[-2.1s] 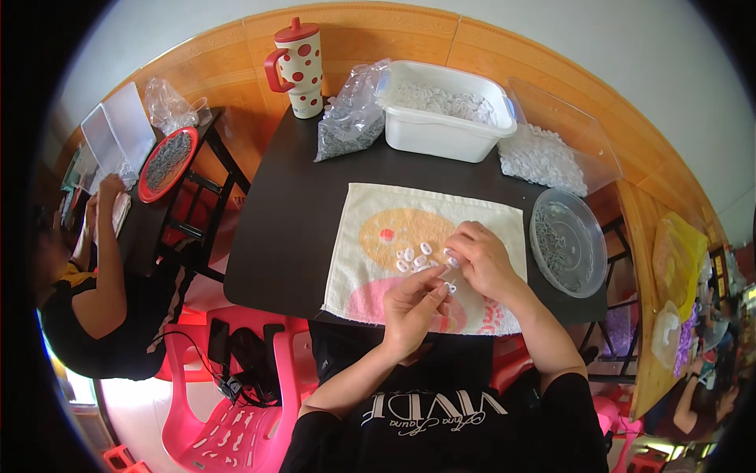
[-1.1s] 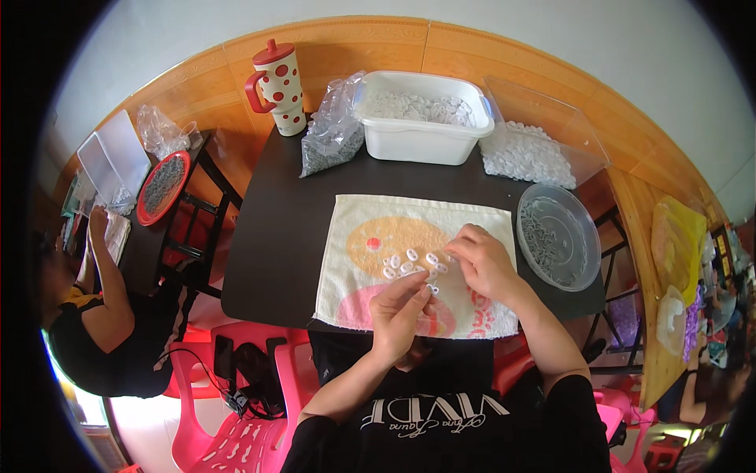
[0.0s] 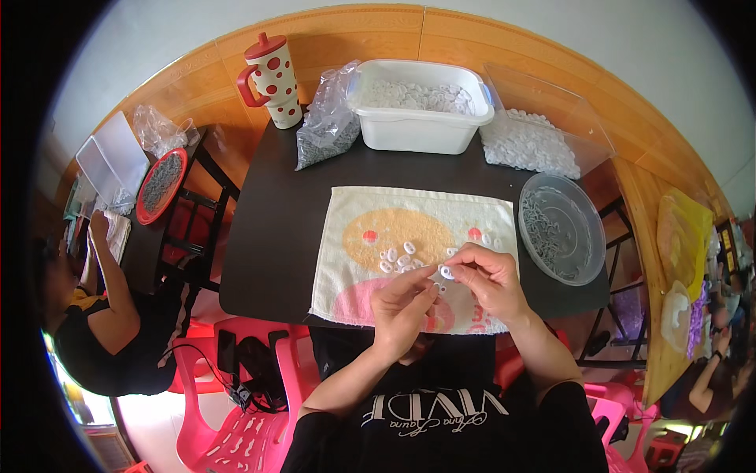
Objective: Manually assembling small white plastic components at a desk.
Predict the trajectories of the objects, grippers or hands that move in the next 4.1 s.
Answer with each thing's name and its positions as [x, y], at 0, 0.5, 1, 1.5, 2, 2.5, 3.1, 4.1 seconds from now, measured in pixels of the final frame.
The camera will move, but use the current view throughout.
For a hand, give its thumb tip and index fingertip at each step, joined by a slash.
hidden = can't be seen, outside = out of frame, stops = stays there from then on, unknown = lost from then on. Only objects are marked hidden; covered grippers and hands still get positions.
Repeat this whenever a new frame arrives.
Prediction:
right hand: [451, 271]/[447, 269] [451, 270]/[446, 268] [478, 280]/[470, 271] [465, 282]/[466, 277] [450, 288]/[450, 281] [458, 274]/[447, 263] [456, 276]/[444, 262] [455, 292]/[443, 269]

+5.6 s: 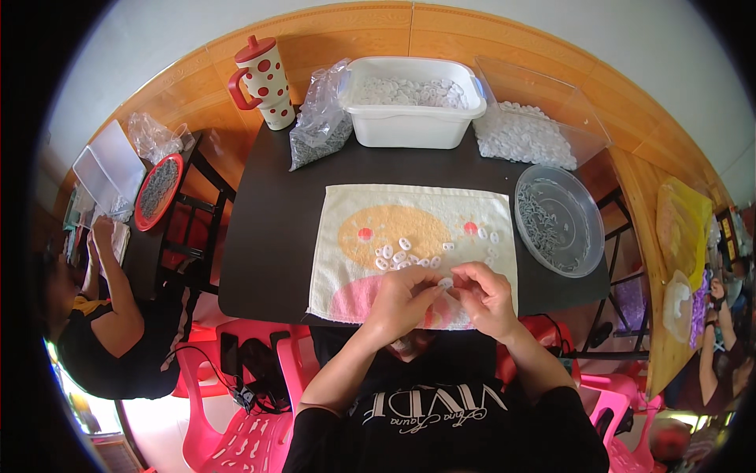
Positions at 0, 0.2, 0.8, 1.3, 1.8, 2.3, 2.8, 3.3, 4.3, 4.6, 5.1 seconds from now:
left hand: [439, 288]/[443, 280] [438, 289]/[444, 277] [430, 290]/[444, 279] [431, 292]/[443, 282] [427, 301]/[439, 291] [423, 311]/[436, 296] [426, 312]/[436, 297] [436, 291]/[443, 268] [428, 300]/[441, 282] [432, 299]/[444, 285] [426, 315]/[431, 303]
right hand: [461, 289]/[453, 273] [456, 291]/[451, 271] [455, 286]/[448, 277] [454, 284]/[453, 275] [453, 303]/[449, 294] [442, 319]/[446, 308] [444, 318]/[447, 309] [448, 283]/[448, 282] [445, 292]/[449, 295] [456, 301]/[451, 295] [447, 316]/[450, 311]

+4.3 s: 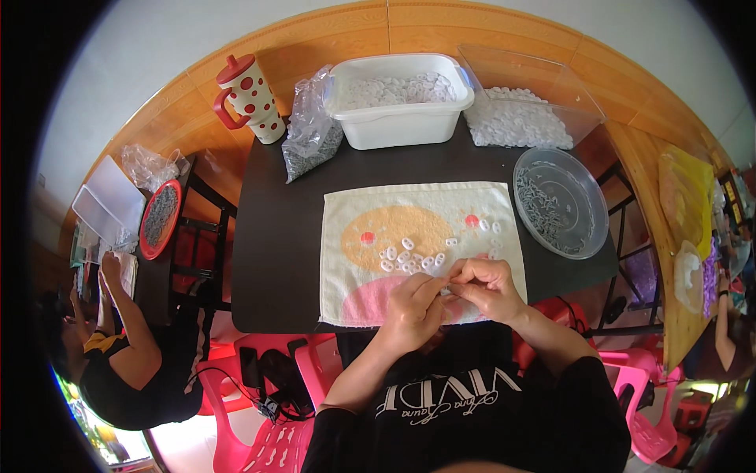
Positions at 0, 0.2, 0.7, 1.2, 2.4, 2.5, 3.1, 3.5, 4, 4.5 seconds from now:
left hand: [437, 297]/[448, 278] [441, 295]/[452, 280] [437, 311]/[440, 299] [435, 299]/[440, 283] [425, 281]/[423, 258] [425, 281]/[425, 260] [427, 289]/[431, 276] [428, 290]/[433, 279] [429, 289]/[433, 279] [455, 282]/[454, 263]
right hand: [453, 287]/[457, 290] [465, 294]/[459, 289] [458, 310]/[460, 305] [469, 287]/[470, 287] [443, 260]/[436, 258] [443, 265]/[436, 262] [577, 212]/[570, 203] [569, 210]/[564, 200] [563, 211]/[559, 202] [478, 266]/[471, 249]

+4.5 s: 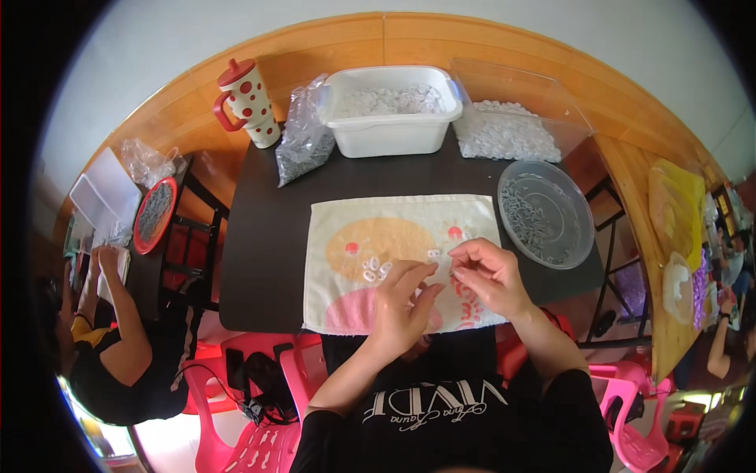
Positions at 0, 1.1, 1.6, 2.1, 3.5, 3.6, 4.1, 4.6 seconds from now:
small white plastic insert: [433, 252] [433, 252] [433, 252] hidden [424, 276] [425, 276] [424, 280] [383, 261]
left hand: [436, 287]/[436, 269] [429, 276]/[435, 274] [409, 265]/[410, 256] [425, 264]/[427, 251] [421, 281]/[424, 266] [421, 282]/[424, 267] [421, 285]/[426, 272] [382, 268]/[380, 251]
right hand: [459, 273]/[452, 255] [450, 278]/[450, 262] [455, 270]/[450, 255] [456, 269]/[455, 251] [440, 276]/[440, 258] [440, 276]/[439, 258] [438, 279]/[428, 271] [450, 263]/[452, 249]

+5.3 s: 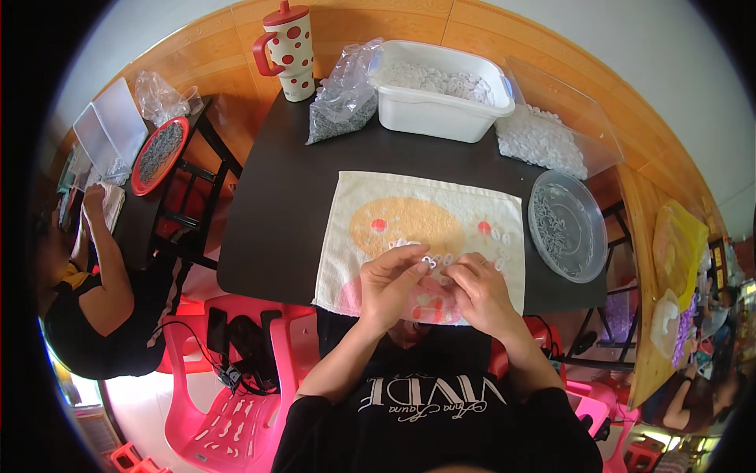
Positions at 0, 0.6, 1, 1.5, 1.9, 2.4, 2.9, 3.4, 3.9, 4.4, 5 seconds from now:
small white plastic insert: [429, 263] [435, 266] [438, 271] [438, 272] [439, 271] [442, 270] [440, 273] [434, 277] hidden hidden hidden
white oval plastic shell: hidden [458, 257] [446, 258] [444, 259] [441, 261] [442, 266] [440, 273] [434, 277] hidden hidden hidden
left hand: [421, 266]/[425, 252] [427, 270]/[433, 257] [431, 275]/[438, 252] [431, 276]/[437, 250] [430, 274]/[436, 251] [432, 275]/[435, 255] [429, 282]/[439, 259] [423, 284]/[437, 263] [417, 292]/[430, 285] [417, 297]/[428, 287] [420, 295]/[433, 284]
right hand: [460, 287]/[450, 279] [461, 260]/[458, 251] [452, 259]/[447, 253] [451, 260]/[444, 254] [448, 262]/[442, 255] [449, 270]/[442, 262] [452, 277]/[444, 270] [457, 284]/[444, 274] [443, 299]/[442, 294] [437, 307]/[439, 299] [538, 184]/[534, 181]

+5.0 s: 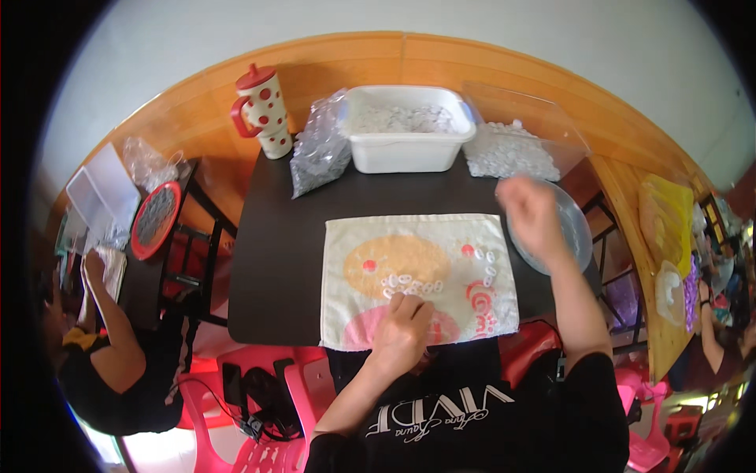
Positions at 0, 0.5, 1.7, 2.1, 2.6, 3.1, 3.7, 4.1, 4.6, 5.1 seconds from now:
small white plastic insert: hidden hidden hidden hidden [462, 266] [462, 282] [450, 290] [445, 292] [449, 287] [447, 295]
left hand: [420, 321]/[431, 309] [422, 317]/[429, 303] [414, 301]/[417, 295] [394, 249]/[395, 243] [416, 261]/[429, 258] [446, 292]/[446, 290] [443, 300]/[444, 297] [440, 301]/[441, 297] [443, 298]/[443, 286] [442, 305]/[443, 302]
right hand: [511, 198]/[506, 196] [466, 266]/[456, 255] [419, 273]/[413, 270] [424, 274]/[416, 263] [465, 271]/[463, 266] [470, 283]/[465, 278] [461, 289]/[456, 284] [459, 292]/[449, 287] [461, 288]/[453, 284] [454, 293]/[450, 290]

